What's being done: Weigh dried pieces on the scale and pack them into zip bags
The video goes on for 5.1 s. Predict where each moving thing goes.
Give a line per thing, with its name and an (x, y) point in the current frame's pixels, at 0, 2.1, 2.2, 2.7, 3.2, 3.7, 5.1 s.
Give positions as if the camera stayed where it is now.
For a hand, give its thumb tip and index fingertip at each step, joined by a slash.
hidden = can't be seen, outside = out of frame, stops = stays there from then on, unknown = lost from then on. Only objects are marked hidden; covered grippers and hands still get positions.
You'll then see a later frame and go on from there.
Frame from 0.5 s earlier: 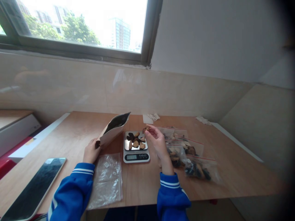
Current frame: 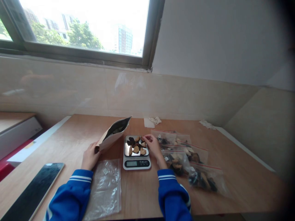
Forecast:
brown paper pouch with red label: (113, 134) (118, 149) (120, 151) (119, 152) (111, 141) (105, 127) (106, 127)
left hand: (99, 150)/(101, 143) (102, 149)/(102, 141) (103, 150)/(102, 141) (102, 149)/(101, 141) (99, 149)/(101, 140) (103, 145)/(101, 149) (103, 148)/(92, 137)

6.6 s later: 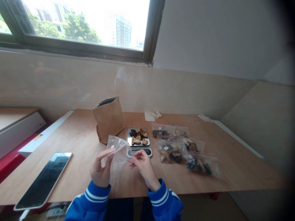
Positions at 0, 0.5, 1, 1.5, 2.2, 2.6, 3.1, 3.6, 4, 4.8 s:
clear zip bag: (118, 156) (119, 143) (118, 144) (119, 144) (123, 144) (123, 144) (121, 144) (120, 144) (121, 144) (123, 145)
bunch of brown dried pieces: (139, 136) (139, 136) (136, 135) (136, 135) (130, 129) (128, 131) (136, 133) (135, 132) (135, 132) (123, 128)
left hand: (112, 156)/(111, 152) (112, 138)/(110, 135) (112, 140)/(109, 138) (113, 141)/(110, 138) (117, 142)/(114, 138) (117, 143)/(114, 140) (114, 142)/(112, 139) (114, 141)/(112, 139) (114, 141)/(111, 138) (117, 142)/(114, 140)
right hand: (131, 155)/(135, 156) (145, 141)/(143, 133) (141, 142)/(141, 136) (142, 140)/(142, 138) (132, 129)/(133, 127) (137, 128)/(133, 129) (132, 139)/(135, 133) (136, 137)/(137, 137) (137, 134)/(137, 137) (127, 123)/(126, 128)

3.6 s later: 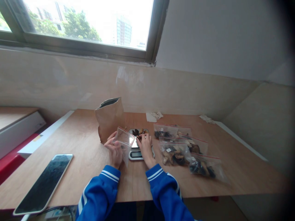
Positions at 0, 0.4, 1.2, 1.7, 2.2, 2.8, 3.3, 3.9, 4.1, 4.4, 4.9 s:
bunch of brown dried pieces: (139, 134) (140, 134) (131, 131) (124, 133) (137, 133) (136, 135) (138, 133) (123, 136) (122, 136) (122, 138) (123, 146)
right hand: (138, 138)/(139, 138) (139, 135)/(139, 138) (130, 125)/(129, 130) (123, 127)/(122, 130) (135, 132)/(134, 127) (132, 135)/(135, 135) (141, 127)/(138, 133) (123, 129)/(124, 138) (123, 130)/(122, 139) (122, 136)/(122, 138) (124, 126)/(120, 132)

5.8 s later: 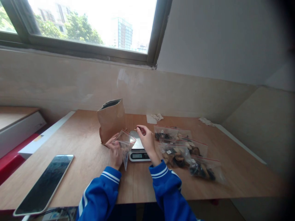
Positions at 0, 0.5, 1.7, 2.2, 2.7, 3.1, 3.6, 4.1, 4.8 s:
bunch of brown dried pieces: hidden hidden (135, 158) (139, 161) (138, 160) (141, 161) stops
right hand: (138, 129)/(137, 127) (136, 141)/(137, 137) (154, 148)/(147, 147) (156, 150)/(154, 149) (158, 150)/(153, 150) (160, 150)/(156, 151) (160, 151)/(157, 152) (161, 150)/(157, 152) (158, 150)/(155, 150)

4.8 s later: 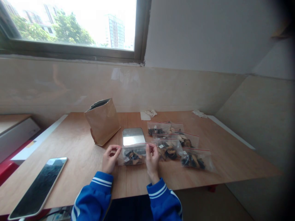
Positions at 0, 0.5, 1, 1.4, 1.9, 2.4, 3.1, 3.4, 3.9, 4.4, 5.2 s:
clear zip bag: (132, 155) (132, 155) (129, 156) (129, 156) (130, 157) (129, 158) (129, 158) (129, 158) (130, 159) stops
bunch of brown dried pieces: (133, 158) (131, 157) (129, 159) (129, 159) (130, 160) (129, 161) (129, 161) stops
left hand: (121, 148)/(120, 149) (120, 148)/(120, 147) (120, 148)/(120, 148) (120, 148)/(119, 149) (121, 149)/(120, 149) (122, 150)/(122, 150) (123, 150)/(122, 152) (126, 152)/(124, 151) (126, 153)/(124, 153) (127, 155)/(126, 153) (128, 154)/(126, 156)
right hand: (149, 146)/(147, 146) (148, 147)/(147, 147) (142, 147)/(141, 146) (142, 147)/(140, 147) (142, 148)/(141, 147) (139, 149)/(138, 149) (139, 149)/(137, 150) (137, 151)/(136, 151) (136, 151)/(135, 151) (135, 153)/(134, 152) (134, 155)/(133, 155)

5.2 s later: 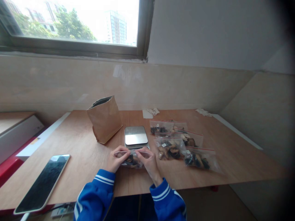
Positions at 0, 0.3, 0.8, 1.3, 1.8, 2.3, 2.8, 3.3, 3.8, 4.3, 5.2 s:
clear zip bag: (132, 159) (132, 161) (133, 160) (132, 160) (132, 160) (133, 159) (133, 159) (143, 163) (169, 151) stops
bunch of brown dried pieces: (132, 161) (132, 164) (133, 164) (132, 163) (132, 163) (133, 163) (133, 161) (146, 166) (169, 156) (166, 155) (166, 155)
left hand: (130, 153)/(128, 154) (132, 156)/(130, 155) (133, 155)/(132, 156) (131, 154)/(130, 155) (131, 154)/(130, 155) (132, 153)/(132, 155) (126, 150)/(129, 154) (121, 147)/(130, 157) (105, 143)/(93, 141) (104, 134)/(100, 128) (102, 140)/(98, 133)
right hand: (137, 153)/(136, 154) (135, 155)/(133, 154) (135, 155)/(135, 156) (134, 154)/(133, 154) (134, 154)/(134, 156) (137, 152)/(137, 155) (143, 149)/(141, 152) (164, 149)/(157, 155) (174, 143)/(176, 136) (171, 148)/(166, 143) (174, 150)/(170, 143)

